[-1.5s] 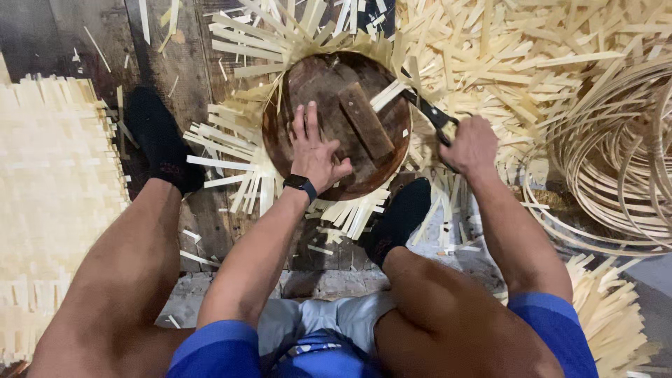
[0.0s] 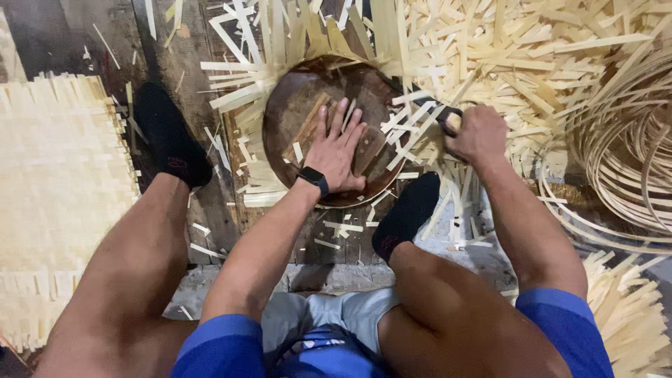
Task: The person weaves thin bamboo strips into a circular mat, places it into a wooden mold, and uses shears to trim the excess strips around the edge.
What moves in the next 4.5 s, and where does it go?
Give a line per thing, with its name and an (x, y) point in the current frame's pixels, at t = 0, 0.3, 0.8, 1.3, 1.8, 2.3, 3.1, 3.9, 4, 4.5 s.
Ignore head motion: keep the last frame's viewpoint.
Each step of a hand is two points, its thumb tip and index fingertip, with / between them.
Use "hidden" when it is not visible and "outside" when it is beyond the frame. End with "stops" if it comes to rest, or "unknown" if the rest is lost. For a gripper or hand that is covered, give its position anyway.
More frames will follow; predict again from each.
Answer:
large black shears: (428, 104) (425, 101) (418, 98) (401, 93) (400, 95) (395, 97) (442, 104) (402, 98) (412, 102) (423, 105)
round woven bamboo tray: (333, 126) (333, 129) (330, 130) (329, 127) (333, 130) (331, 133) (326, 135) (332, 140) stops
left hand: (361, 182)/(359, 121) (349, 188)/(358, 130) (339, 165)/(359, 140) (363, 91)/(290, 100) (375, 116)/(351, 106) (380, 145)/(362, 117) (365, 174)/(363, 153) (364, 170)/(357, 115) (354, 175)/(357, 121) (345, 185)/(365, 137)
right hand: (437, 132)/(472, 135) (439, 124)/(466, 124) (444, 133)/(458, 122) (419, 107)/(446, 93) (428, 118)/(444, 114) (412, 121)/(429, 110) (457, 120)/(479, 126) (416, 109)/(441, 98) (433, 127)/(453, 125) (430, 120)/(442, 115)

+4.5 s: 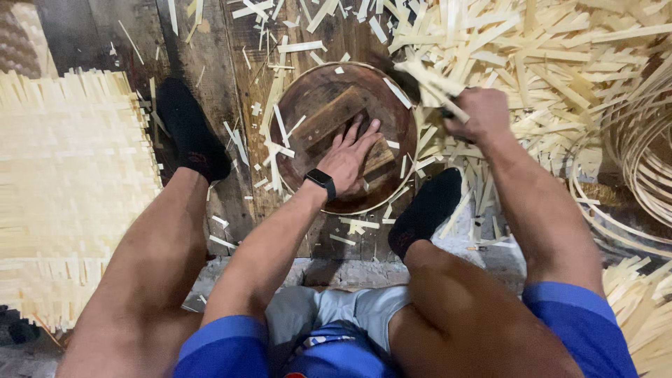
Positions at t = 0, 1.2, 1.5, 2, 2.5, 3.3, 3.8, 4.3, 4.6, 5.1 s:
round dark wooden mold: (342, 138) (350, 138) (343, 136) (342, 136) (347, 113) (346, 113) (327, 133) (406, 133) (415, 127) (342, 98)
large black shears: (441, 100) (504, 90) stops
round woven bamboo tray: (342, 138) (350, 138) (343, 136) (342, 136) (347, 113) (346, 113) (376, 90) outside hidden hidden
left hand: (358, 183)/(379, 133) (402, 76)/(384, 64) (294, 86)/(275, 93) (266, 111)/(261, 118) (285, 150)/(287, 160) (311, 165)/(302, 170) (291, 169)/(299, 165) (276, 35)/(286, 34) (353, 94)/(377, 102) (261, 71)/(269, 83)
right hand: (448, 116)/(460, 110) (419, 144)/(421, 148) (410, 164)/(416, 160) (408, 162)/(411, 161) (414, 141)/(417, 138) (360, 168)/(375, 126) (336, 184)/(340, 144) (411, 194)/(435, 148) (439, 168)/(432, 147) (416, 112)/(403, 107)

